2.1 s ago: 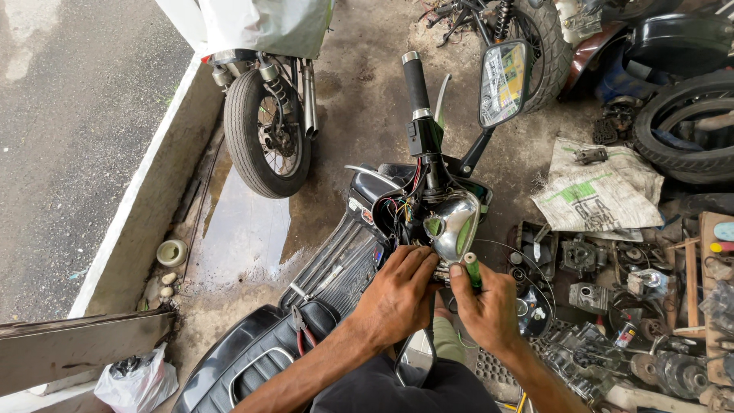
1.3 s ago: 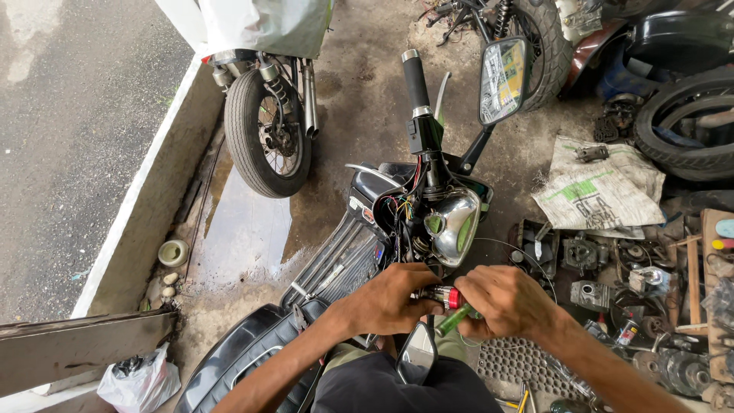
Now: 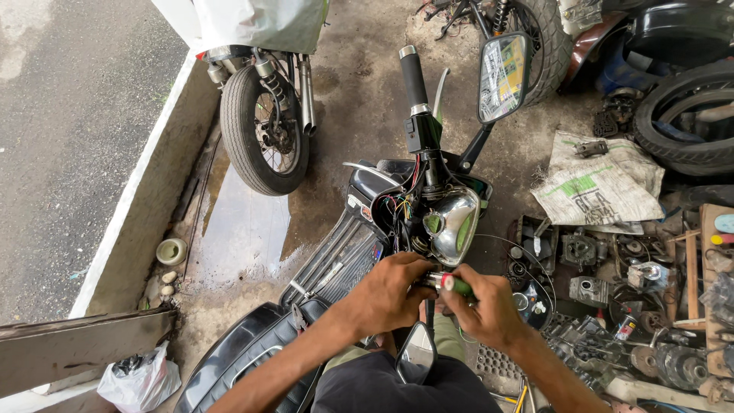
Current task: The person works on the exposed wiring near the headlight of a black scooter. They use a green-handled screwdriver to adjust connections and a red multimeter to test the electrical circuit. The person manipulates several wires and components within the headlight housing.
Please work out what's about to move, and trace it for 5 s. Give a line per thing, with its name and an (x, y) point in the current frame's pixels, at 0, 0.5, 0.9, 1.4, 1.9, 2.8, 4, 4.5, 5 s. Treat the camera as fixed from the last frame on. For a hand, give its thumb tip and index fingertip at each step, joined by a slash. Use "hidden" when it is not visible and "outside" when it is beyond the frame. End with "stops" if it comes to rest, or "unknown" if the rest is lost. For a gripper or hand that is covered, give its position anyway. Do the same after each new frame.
green-handled screwdriver: (458, 285) (457, 330) (463, 324) (460, 271) (472, 253) (483, 261) (451, 220) (475, 210) (416, 231)
chrome headlight reflector: (453, 225) (453, 225) (453, 225) (453, 225) (453, 225) (453, 225) (461, 214) (455, 228) (462, 211)
red-tipped headlight bulb: (440, 280) (448, 298) (451, 293) (439, 262) (430, 238) hidden hidden hidden hidden
wired metal bulb socket: (429, 279) (422, 289) (425, 288) (421, 262) (419, 240) (430, 223) stops
left hand: (427, 286)/(429, 282) (443, 310)/(442, 300) (448, 312)/(440, 303) (432, 280)/(431, 259) (416, 252)/(421, 228) (410, 228)/(425, 216) (414, 233)/(415, 202) (427, 232)/(430, 213) (402, 231)/(418, 206)
right hand: (448, 288)/(452, 291) (454, 324)/(457, 287) (446, 316)/(459, 299) (443, 281)/(445, 271) (458, 258)/(452, 258) (471, 262)/(466, 270) (438, 229)/(444, 216) (455, 217)/(455, 216) (425, 239)/(429, 222)

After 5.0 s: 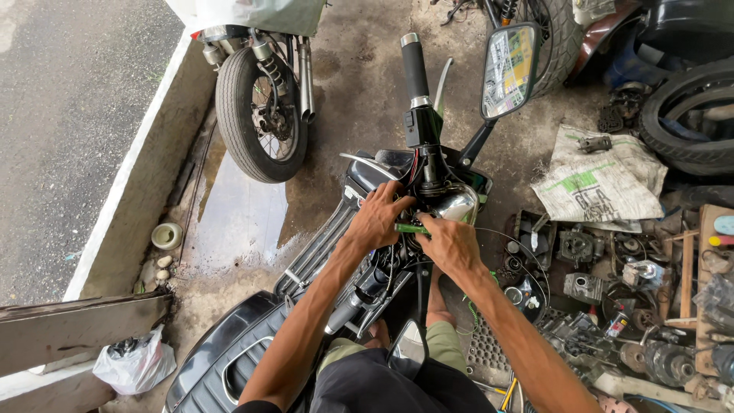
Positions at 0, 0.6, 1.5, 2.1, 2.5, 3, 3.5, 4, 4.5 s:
green-handled screwdriver: (409, 228) (414, 242) (426, 223) (494, 225) (492, 233) (475, 231) stops
chrome headlight reflector: (456, 210) (455, 210) (451, 207) (449, 225) stops
left hand: (395, 228)/(412, 203) (409, 223)/(412, 207) (402, 233)/(402, 205) (425, 229)/(422, 216) (429, 229)/(424, 220) (426, 227)/(421, 217) (421, 227)/(417, 215) stops
right hand: (418, 237)/(422, 219) (414, 235)/(420, 224) (419, 228)/(426, 220) (471, 232)/(477, 224) (473, 237)/(479, 233) (463, 233)/(466, 229) (463, 236)/(466, 232) (461, 236)/(465, 228) (456, 236)/(472, 224)

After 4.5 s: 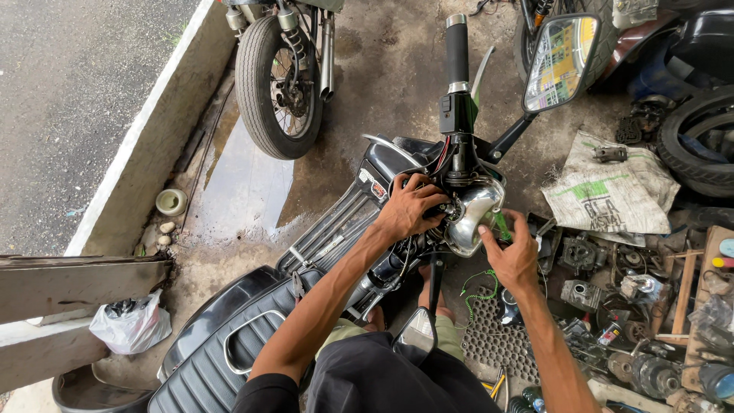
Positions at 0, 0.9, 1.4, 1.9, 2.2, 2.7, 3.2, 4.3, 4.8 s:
green-handled screwdriver: (501, 224) (507, 225) (505, 225) (510, 228) (481, 223) (481, 207) (494, 211) (453, 217) (443, 215)
left hand: (442, 215)/(446, 201) (451, 219)/(455, 205) (450, 219)/(453, 204) (449, 220)/(455, 206) (448, 219)/(455, 204) (451, 218)/(451, 196) (447, 220)/(449, 198) (427, 217)/(439, 167) (428, 226)/(439, 173)
right hand: (483, 227)/(499, 216) (483, 225)/(490, 239) (481, 227)/(489, 243) (485, 227)/(497, 231) (467, 224)/(478, 221) (462, 217)/(467, 219) (474, 217)/(479, 217) (449, 222)/(455, 209) (438, 221)/(452, 209)

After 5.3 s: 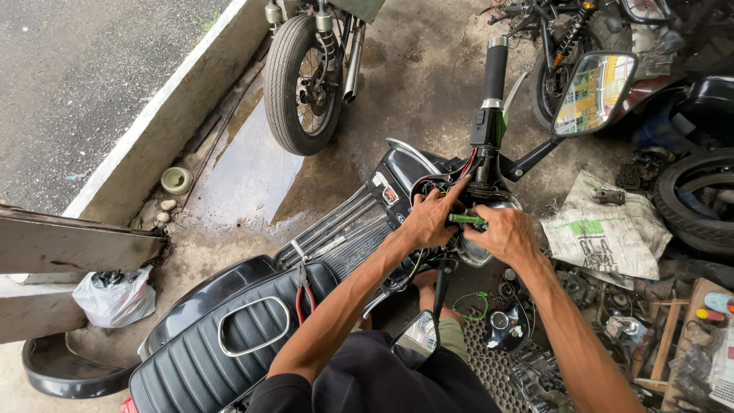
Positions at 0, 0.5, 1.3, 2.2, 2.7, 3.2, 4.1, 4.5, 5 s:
green-handled screwdriver: (464, 219) (468, 219) (487, 230) (492, 199) (485, 205) (483, 206) (485, 198) (485, 197) (486, 212)
chrome headlight reflector: (489, 220) (493, 217) (494, 217) (494, 232) stops
left hand: (453, 231)/(464, 177) (436, 219)/(446, 171) (458, 219)/(465, 209) (470, 216)/(464, 207) (468, 214)/(462, 205) (469, 218)/(462, 209) (476, 217)/(469, 210) (476, 221)/(471, 211) (469, 228)/(467, 213)
right hand: (460, 229)/(473, 216) (462, 227)/(474, 217) (471, 230)/(482, 222) (497, 210)/(488, 197) (491, 209)/(482, 199) (491, 211)/(482, 202) (487, 203)/(483, 202) (488, 205)/(483, 204) (495, 214)/(482, 207)

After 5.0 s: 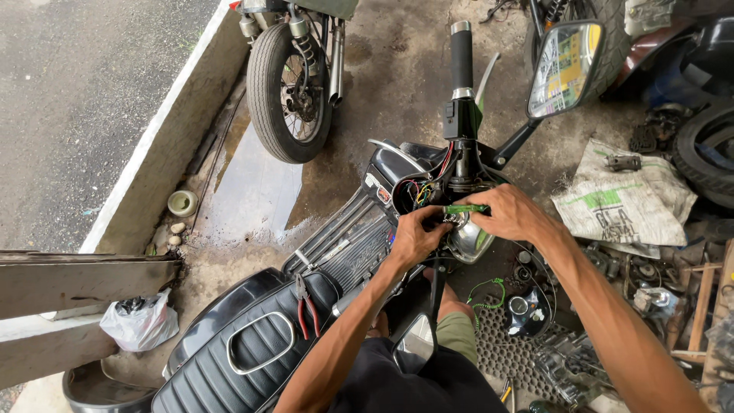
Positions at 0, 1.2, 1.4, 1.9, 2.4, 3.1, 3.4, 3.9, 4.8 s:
green-handled screwdriver: (463, 209) (464, 202) (462, 205) (462, 207) (465, 207) (463, 199) (470, 199) (463, 226) (453, 227)
left hand: (450, 227)/(447, 211) (449, 224)/(448, 210) (449, 223)/(445, 211) (446, 227)/(444, 210) (450, 228)/(446, 212) (448, 227)/(446, 210) (442, 226)/(439, 204) (439, 229)/(448, 214) (424, 233)/(442, 211)
right hand: (472, 211)/(459, 204) (476, 216)/(462, 205) (475, 215)/(464, 215) (476, 216)/(459, 205) (477, 216)/(459, 206) (469, 215)/(458, 202) (470, 212)/(465, 200) (454, 229)/(452, 216) (442, 236)/(454, 219)

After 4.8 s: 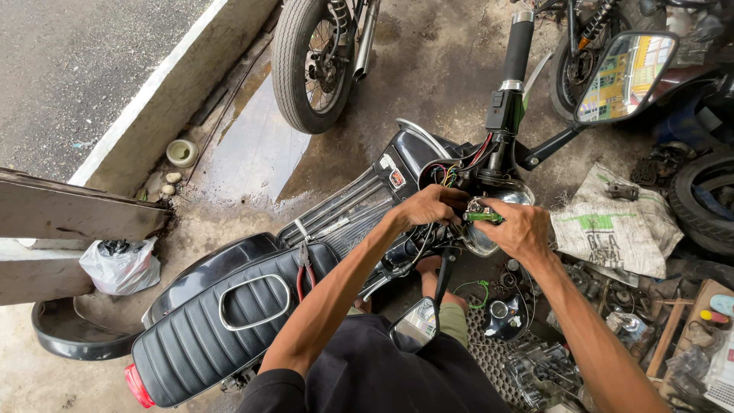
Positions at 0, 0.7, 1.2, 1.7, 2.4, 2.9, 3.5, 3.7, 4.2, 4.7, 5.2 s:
green-handled screwdriver: (482, 217) (486, 214) (486, 215) (485, 215) (527, 222) (525, 222) (509, 222) (513, 216) (534, 229) stops
left hand: (452, 218)/(472, 200) (469, 237)/(462, 226) (469, 229)/(462, 223) (466, 215)/(463, 212) (469, 218)/(473, 206) (464, 214)/(475, 203) (467, 220)/(477, 205) (469, 216)/(477, 201) (479, 210)/(480, 200) (485, 215)/(480, 194) (474, 209)/(482, 195)
right hand: (470, 223)/(484, 210) (472, 218)/(486, 208) (474, 218)/(486, 209) (474, 217)/(486, 206) (511, 219)/(510, 216) (500, 219)/(512, 207) (492, 216)/(500, 212) (492, 217)/(500, 218) (502, 227)/(507, 226) (515, 228)/(521, 231) (514, 230)/(520, 235)

